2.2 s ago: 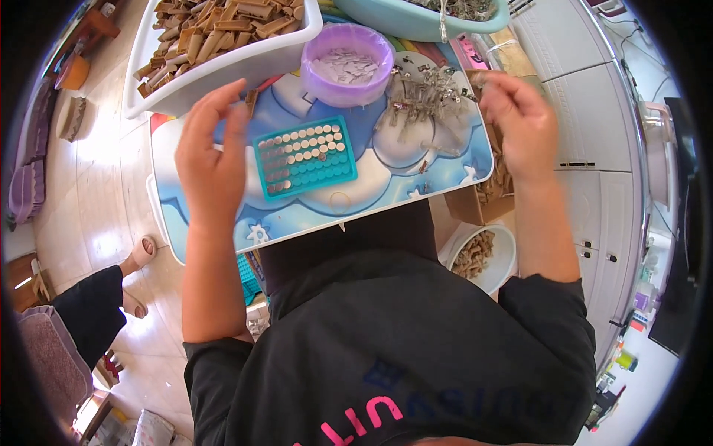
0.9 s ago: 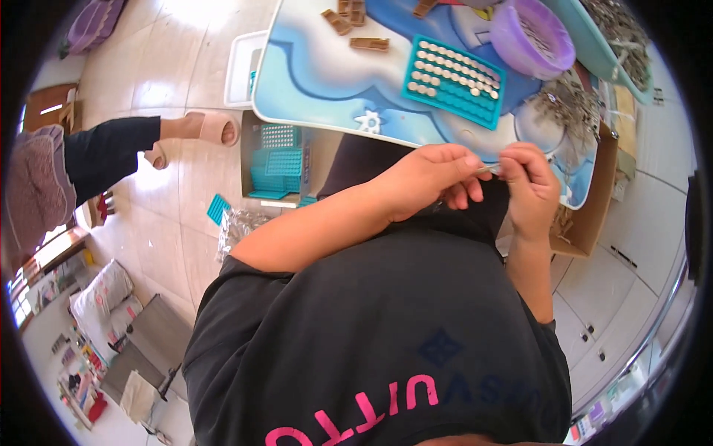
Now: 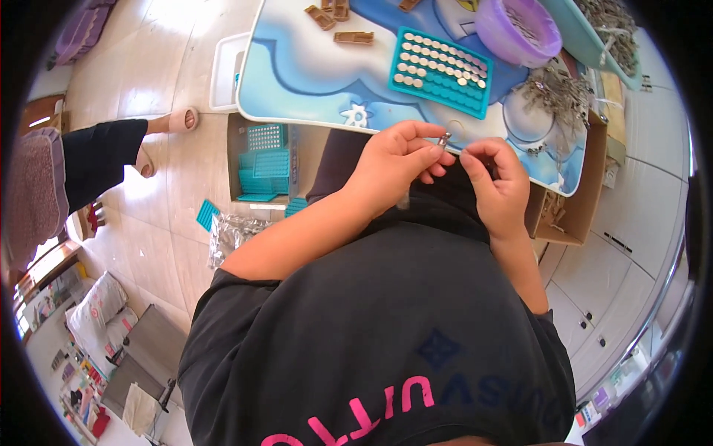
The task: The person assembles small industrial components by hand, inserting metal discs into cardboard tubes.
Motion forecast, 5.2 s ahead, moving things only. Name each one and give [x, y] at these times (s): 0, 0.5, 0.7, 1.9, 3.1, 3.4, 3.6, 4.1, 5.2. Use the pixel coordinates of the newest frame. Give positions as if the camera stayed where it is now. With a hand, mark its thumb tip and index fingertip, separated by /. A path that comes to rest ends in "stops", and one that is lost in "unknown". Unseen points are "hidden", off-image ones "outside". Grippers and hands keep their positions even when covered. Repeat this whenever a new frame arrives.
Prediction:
LED wire string with small circuit board: [439, 147] [446, 154] [444, 153] [449, 174] [426, 177] [430, 178] [427, 175] [425, 176] [406, 160]
brown hollow half-tube casing: [353, 38] [353, 38] [353, 38] [439, 128] [444, 142] [439, 134] [438, 132] [435, 131] [422, 122]
silver button cell: [462, 81] [462, 81] [462, 81] [462, 81] [462, 81] [462, 81] [462, 81] [462, 81] [428, 109]
left hand: [438, 148]/[443, 133] [447, 154]/[448, 148] [447, 156]/[446, 150] [435, 101]/[449, 101] [443, 120]/[453, 115] [434, 114]/[442, 107] [432, 114]/[440, 108] [431, 114]/[438, 108] [417, 101]/[426, 99]
right hand: [462, 161]/[466, 151] [459, 156]/[461, 149] [457, 160]/[460, 150] [470, 132]/[474, 127] [457, 141]/[465, 133] [445, 156]/[458, 138] [441, 160]/[459, 136] [441, 157]/[446, 142] [435, 117]/[445, 110]

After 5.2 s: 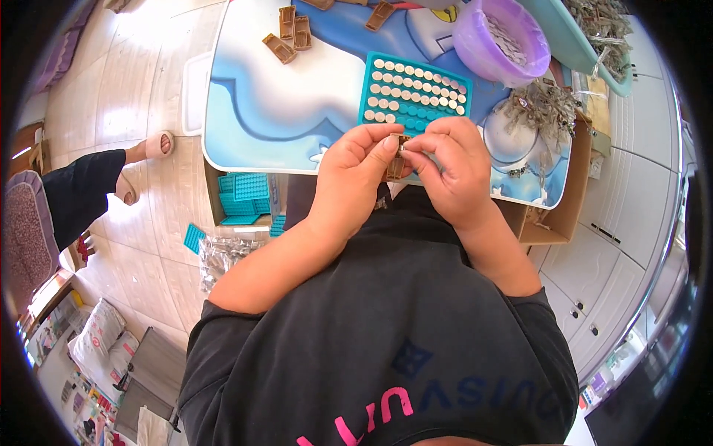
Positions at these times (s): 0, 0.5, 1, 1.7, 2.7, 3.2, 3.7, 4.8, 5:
LED wire string with small circuit board: [382, 201] [364, 197] [362, 197] [365, 200] [349, 201] [352, 195] [379, 221] [396, 221] [396, 219]
brown hollow half-tube casing: [397, 159] [377, 154] [373, 157] [375, 156] [357, 151] [355, 144] [391, 171] [417, 174] [416, 173]
tan half-tube cover: hidden outside outside outside outside [436, 73] [497, 157] [492, 164] [490, 150]
silver button cell: [390, 118] [392, 122] [374, 142] hidden hidden hidden hidden hidden hidden
silver button cell: [394, 106] [394, 106] [394, 106] [378, 140] hidden hidden hidden hidden hidden
left hand: [391, 137]/[400, 130] [365, 133]/[379, 126] [366, 134]/[379, 127] [366, 133]/[379, 127] [351, 128]/[363, 120] [346, 120]/[361, 113] [391, 145]/[403, 141] [405, 149]/[425, 140] [408, 150]/[424, 140]
right hand: [410, 154]/[420, 147] [401, 126]/[406, 117] [388, 148]/[389, 135] [390, 143]/[397, 136] [382, 109]/[378, 96] [333, 4]/outside [509, 137]/[499, 120] [490, 177]/[497, 150] [488, 168]/[501, 139]

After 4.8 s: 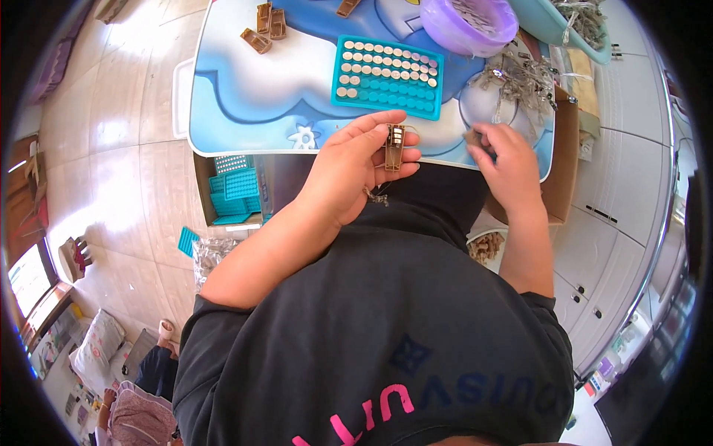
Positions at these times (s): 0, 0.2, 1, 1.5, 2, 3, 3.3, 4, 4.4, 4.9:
LED wire string with small circuit board: [377, 196] [376, 194] [380, 200] hidden hidden [368, 182] [372, 189] [380, 194] [378, 200] [382, 206]
brown hollow half-tube casing: [394, 148] [394, 147] [401, 151] [406, 144] [426, 147] [398, 141] [396, 143] [396, 140] [403, 147] [407, 154]
tan half-tube cover: [474, 138] [470, 125] [409, 152] [411, 142] [428, 145] [400, 143] [397, 143] [396, 140] [402, 147] [406, 153]
small white pull tab: hidden hidden hidden hidden hidden hidden [488, 4] [430, 120] [419, 142] [421, 150]
left hand: [379, 122]/[401, 116] [383, 124]/[400, 116] [395, 132]/[413, 121] [413, 158]/[411, 118] [415, 162]/[409, 143] [393, 126]/[409, 114] [390, 119]/[410, 119] [385, 119]/[405, 123] [396, 124]/[413, 130] [402, 133]/[419, 137]
right hand: [472, 152]/[477, 124] [470, 142]/[481, 113] [397, 184]/[422, 130] [401, 175]/[419, 123] [444, 150]/[437, 126] [473, 8]/[469, 0] [497, 4]/[495, 7] [441, 125]/[447, 118] [428, 150]/[435, 141] [426, 155]/[433, 147]

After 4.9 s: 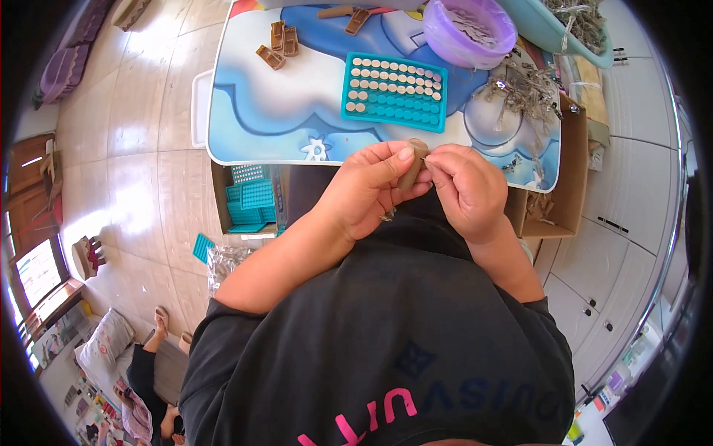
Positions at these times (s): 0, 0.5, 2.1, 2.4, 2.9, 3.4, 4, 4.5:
handful of brown half-tube casings: hidden hidden outside outside outside [291, 66] [318, 79] [318, 79]
tangled LED wire strings with metal contacts: hidden hidden hidden hidden hidden hidden [536, 160] [565, 129]
left hand: [406, 145]/[424, 149] [408, 147]/[420, 151] outside outside unknown
right hand: [430, 166]/[436, 157] [424, 168]/[432, 158] [565, 179]/[562, 176] [558, 178]/[555, 176] [561, 173]/[559, 170] [535, 108]/[554, 94] [541, 140]/[549, 126] [572, 142]/[576, 135]

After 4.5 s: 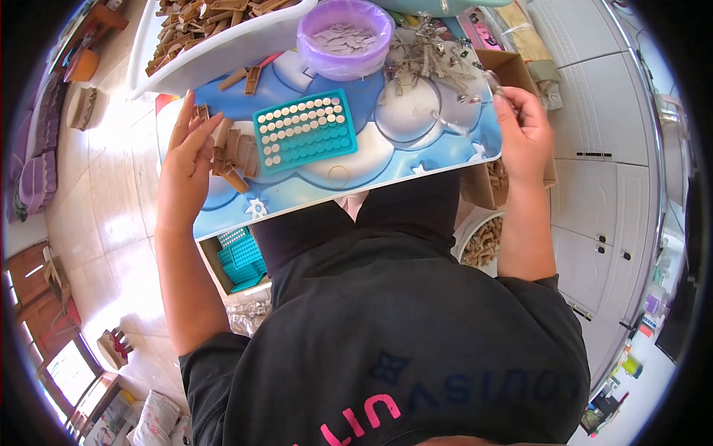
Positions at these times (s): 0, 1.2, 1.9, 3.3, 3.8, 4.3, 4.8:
tangled LED wire strings with metal contacts: [486, 89] [465, 109] [455, 109] [450, 118] [458, 114] [463, 112] [468, 120]
left hand: [203, 146]/[220, 114] [453, 115]/[455, 109] [446, 109]/[447, 102] [449, 102]/[448, 102] [453, 120]/[449, 108] [464, 120]/[459, 115] [467, 111]/[462, 116]
right hand: [498, 99]/[501, 90] [482, 93]/[479, 80] [460, 108]/[462, 103] [460, 115]/[462, 108] [464, 119]/[466, 115] [471, 123]/[470, 117] [470, 117]/[470, 111]

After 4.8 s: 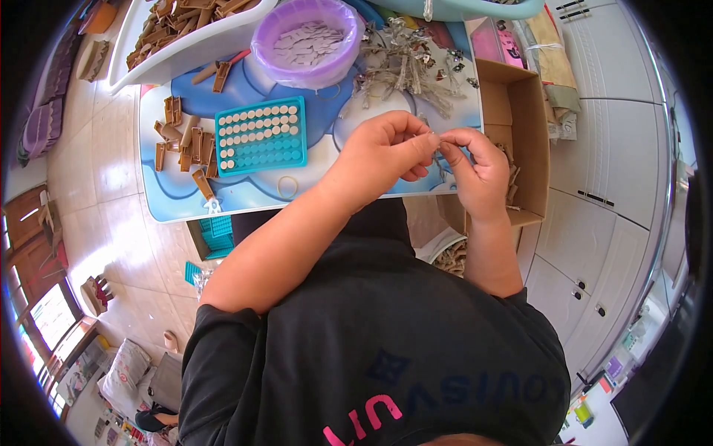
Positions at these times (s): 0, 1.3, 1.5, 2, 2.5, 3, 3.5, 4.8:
tangled LED wire strings with metal contacts: [437, 147] [442, 150] [440, 143] [440, 148] [439, 149] [434, 146] [425, 142] [417, 138]
left hand: [433, 139]/[431, 141] [434, 147]/[437, 140] [441, 156]/[444, 130] [434, 144]/[432, 121] [436, 146]/[439, 128] [432, 144]/[437, 123] [415, 142]/[429, 118] [416, 147]/[415, 113]

